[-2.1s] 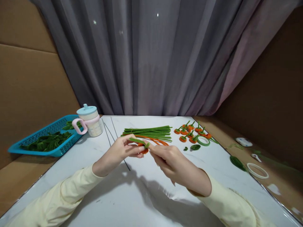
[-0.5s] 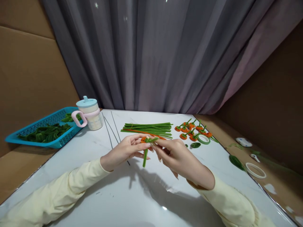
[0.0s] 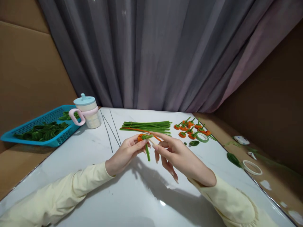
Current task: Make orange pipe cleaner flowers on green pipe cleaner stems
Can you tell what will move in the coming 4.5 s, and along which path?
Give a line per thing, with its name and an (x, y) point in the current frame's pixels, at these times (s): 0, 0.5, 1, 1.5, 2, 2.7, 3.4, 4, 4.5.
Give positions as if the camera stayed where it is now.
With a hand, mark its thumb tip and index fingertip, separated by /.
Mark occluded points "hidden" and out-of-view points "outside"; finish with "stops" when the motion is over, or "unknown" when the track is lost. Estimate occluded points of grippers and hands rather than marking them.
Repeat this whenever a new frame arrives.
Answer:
orange pipe cleaner flower with green stem: (143, 138) (151, 163) (152, 174) (153, 171) (154, 173) (154, 176) (154, 168) stops
thin wooden stick: (154, 145) (163, 153) (173, 161) stops
left hand: (148, 139)/(151, 139) (150, 160)/(160, 164) (154, 170)/(157, 181) (154, 171)/(155, 176) (155, 175)/(157, 171) (155, 175)/(155, 171) (157, 172)/(156, 169) (154, 173)/(157, 172) (156, 167)/(158, 166)
right hand: (154, 144)/(149, 140) (167, 164)/(164, 163) (164, 168)/(157, 178) (165, 171)/(158, 178) (165, 178)/(158, 177) (167, 184)/(158, 176) (171, 173)/(162, 177) (161, 175)/(161, 181) (175, 177)/(162, 172)

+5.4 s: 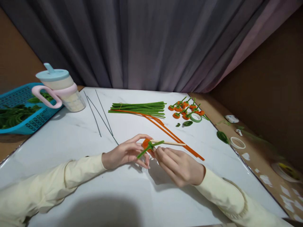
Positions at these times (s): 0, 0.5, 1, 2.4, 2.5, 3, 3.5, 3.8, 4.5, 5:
orange pipe cleaner flower with green stem: (148, 146) (148, 154) (147, 171) (147, 150) (148, 153) (150, 138) (146, 143) (147, 143) (147, 145) (150, 150)
left hand: (146, 148)/(152, 141) (148, 154)/(157, 154) (145, 170)/(152, 178) (148, 151)/(150, 148) (149, 154)/(150, 151) (151, 153)/(151, 136) (148, 144)/(150, 148) (148, 145)/(150, 148) (145, 146)/(149, 141) (144, 151)/(147, 147)
right hand: (163, 164)/(155, 159) (168, 148)/(160, 147) (155, 159)/(144, 160) (162, 148)/(154, 149) (163, 147)/(155, 150) (161, 147)/(157, 150) (155, 152)/(151, 152) (156, 152)/(151, 152) (157, 148)/(153, 146) (153, 148)/(153, 149)

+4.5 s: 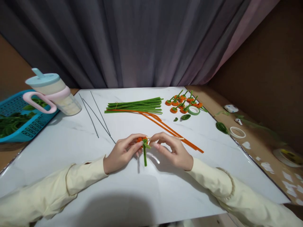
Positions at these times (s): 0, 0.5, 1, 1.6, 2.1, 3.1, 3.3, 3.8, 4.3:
orange pipe cleaner flower with green stem: (143, 142) (147, 147) (148, 147) (144, 141) (146, 147) (146, 149) (146, 148) (145, 150) (144, 152)
left hand: (142, 144)/(146, 138) (141, 149)/(144, 144) (144, 149)/(147, 146) (143, 139)/(144, 137) (147, 146)/(149, 142) (148, 147)/(150, 146) (149, 154)/(151, 145) (147, 155)/(151, 146) (147, 158)/(151, 146)
right hand: (153, 144)/(149, 143) (149, 144)/(149, 146) (148, 145)/(151, 144) (147, 147)/(151, 148) (145, 154)/(155, 156) (153, 155)/(148, 155) (152, 153)/(151, 154) (149, 151)/(150, 155) (149, 154)/(151, 156)

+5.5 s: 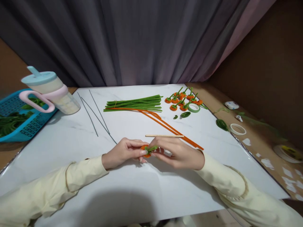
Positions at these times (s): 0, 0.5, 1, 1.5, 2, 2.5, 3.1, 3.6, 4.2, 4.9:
orange pipe cleaner flower with green stem: (146, 150) (145, 152) (147, 160) (142, 147) (138, 141) (139, 140) (140, 142) (138, 140) (140, 143) (143, 143)
thin wooden stick: (164, 136) (164, 136) (164, 136) (160, 137) (169, 163) (163, 163) (148, 149) (151, 147) hidden hidden
left hand: (147, 154)/(153, 149) (144, 158)/(153, 149) (145, 165)/(157, 157) (139, 151)/(150, 144) (137, 145)/(145, 140) (138, 143)/(143, 138) (140, 146)/(144, 143) (145, 143)/(140, 139) (141, 131)/(144, 136) (143, 139)/(144, 137)
right hand: (155, 154)/(150, 154) (161, 155)/(158, 149) (172, 140)/(168, 136) (168, 140)/(165, 142) (160, 153)/(151, 141) (150, 147)/(146, 137) (145, 149)/(140, 139) (146, 150)/(140, 144) (154, 153)/(143, 145) (156, 151)/(145, 150)

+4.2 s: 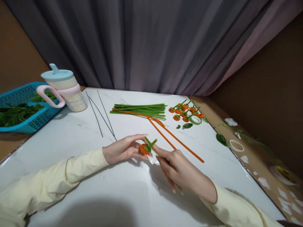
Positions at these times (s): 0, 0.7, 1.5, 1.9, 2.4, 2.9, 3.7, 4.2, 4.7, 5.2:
orange pipe cleaner flower with green stem: (146, 149) (149, 149) (147, 146) (147, 147) (145, 152) (147, 162) (147, 162) (148, 162) (150, 161) (152, 166)
thin wooden stick: hidden hidden hidden hidden (154, 141) (162, 142) stops
left hand: (148, 137)/(150, 141) (149, 145)/(150, 143) (150, 148)/(149, 145) (150, 149)/(148, 145) (144, 149)/(145, 145) (146, 160)/(150, 154) (147, 162)/(150, 155) (149, 164)/(150, 156) (152, 163)/(151, 157) (155, 169)/(153, 160)
right hand: (159, 160)/(147, 151) (162, 158)/(149, 156) (156, 155)/(151, 161) (156, 153)/(148, 149) (159, 141)/(158, 142) (156, 161)/(151, 161) (160, 162)/(150, 164) (162, 167)/(152, 163) (163, 167)/(154, 164) (164, 174)/(157, 170)

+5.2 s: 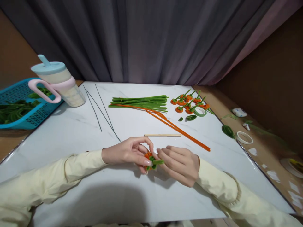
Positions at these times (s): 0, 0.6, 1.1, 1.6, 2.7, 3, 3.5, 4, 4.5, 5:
orange pipe cleaner flower with green stem: (151, 161) (152, 165) (150, 159) (150, 159) (151, 158) (150, 152) (148, 152) (152, 148) (152, 145) (147, 144)
left hand: (153, 164)/(152, 154) (153, 169)/(154, 159) (153, 164)/(153, 157) (152, 162)/(150, 154) (151, 161)/(153, 157) (148, 146)/(145, 153) (148, 146)/(144, 155) (156, 145)/(151, 150) (155, 143)/(162, 141) (148, 145)/(151, 140)
right hand: (164, 168)/(157, 164) (164, 173)/(158, 168) (165, 169)/(157, 161) (169, 161)/(156, 160) (162, 171)/(157, 163) (161, 166)/(157, 158) (154, 165)/(152, 152) (157, 163)/(154, 151) (159, 154)/(157, 147) (164, 151)/(153, 149)

